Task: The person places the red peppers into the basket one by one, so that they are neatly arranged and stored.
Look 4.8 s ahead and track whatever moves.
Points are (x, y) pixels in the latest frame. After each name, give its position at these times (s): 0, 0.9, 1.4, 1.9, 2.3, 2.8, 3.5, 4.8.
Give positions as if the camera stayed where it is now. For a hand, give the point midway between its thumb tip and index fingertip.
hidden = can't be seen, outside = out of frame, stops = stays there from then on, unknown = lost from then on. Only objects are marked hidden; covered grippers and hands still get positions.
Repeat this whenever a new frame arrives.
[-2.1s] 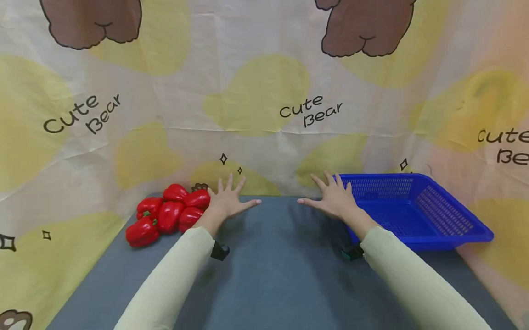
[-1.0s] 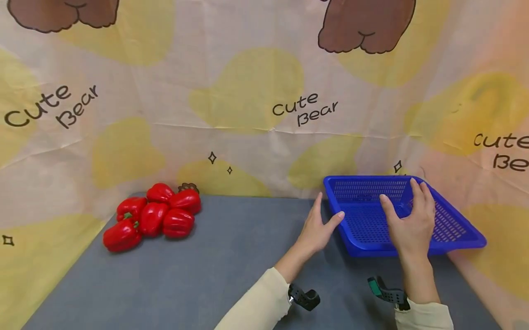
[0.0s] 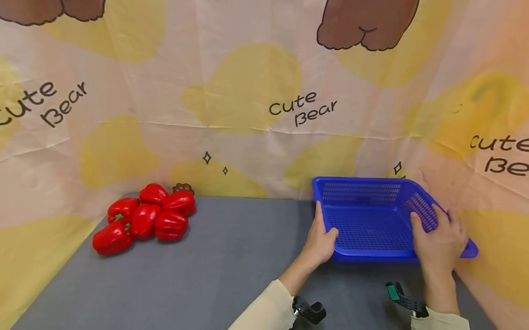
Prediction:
blue plastic basket: (384, 220) (344, 218) (314, 215) (285, 215) (264, 216) stops
left hand: (323, 215) (283, 215) (254, 214) (223, 213) (200, 211) (174, 208) (177, 225) (175, 216)
right hand: (423, 210) (409, 218) (377, 217) (353, 220) (326, 221) stops

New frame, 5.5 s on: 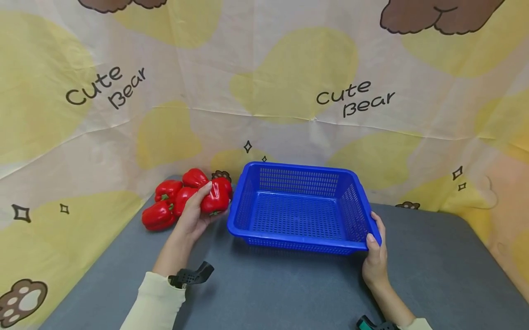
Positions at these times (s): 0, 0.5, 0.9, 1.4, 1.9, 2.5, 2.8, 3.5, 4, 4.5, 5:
red bell pepper: (214, 199) (240, 180) (256, 191) (257, 199) (258, 203) (259, 210) (259, 211) (264, 222) stops
left hand: (209, 182) (236, 170) (255, 181) (260, 186) (263, 196) (265, 204) (266, 206) (262, 208) (260, 204) (257, 198) (231, 185)

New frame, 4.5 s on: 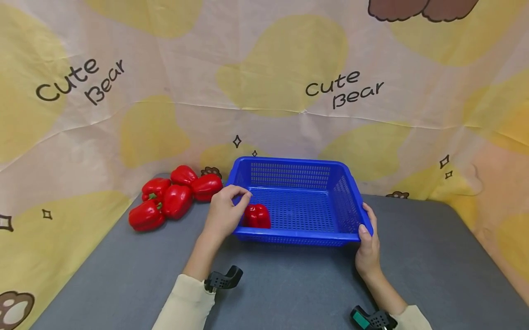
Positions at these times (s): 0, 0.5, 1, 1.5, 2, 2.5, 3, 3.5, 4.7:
red bell pepper: (177, 202) (177, 202) (177, 202) (181, 198) (181, 198) (185, 200) (188, 203) (193, 209) (208, 207)
left hand: (247, 195) (220, 182) (185, 185) (185, 194) (183, 197) (189, 198) (193, 202) (195, 200) (206, 192)

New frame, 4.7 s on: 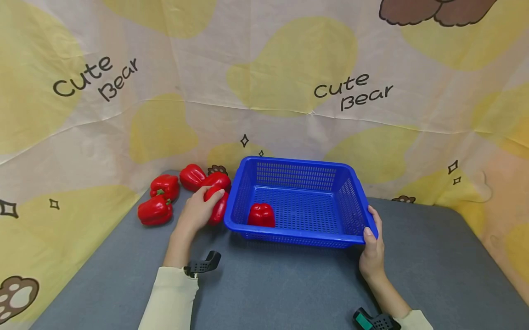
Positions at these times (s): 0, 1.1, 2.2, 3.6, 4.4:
red bell pepper: (215, 204) (215, 195) (214, 191) (215, 188) (220, 187)
left hand: (213, 190) (209, 180) (209, 177) (212, 174) (218, 173)

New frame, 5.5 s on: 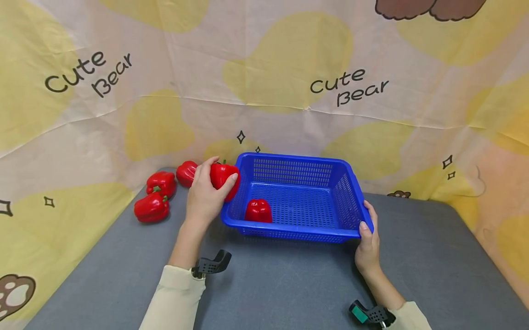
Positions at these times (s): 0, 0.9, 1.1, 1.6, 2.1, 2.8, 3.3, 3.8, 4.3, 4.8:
red bell pepper: (224, 182) (249, 176) (260, 180) (277, 193) (278, 201) (280, 206) (281, 208) stops
left hand: (223, 168) (247, 168) (258, 172) (276, 187) (276, 197) (279, 203) stops

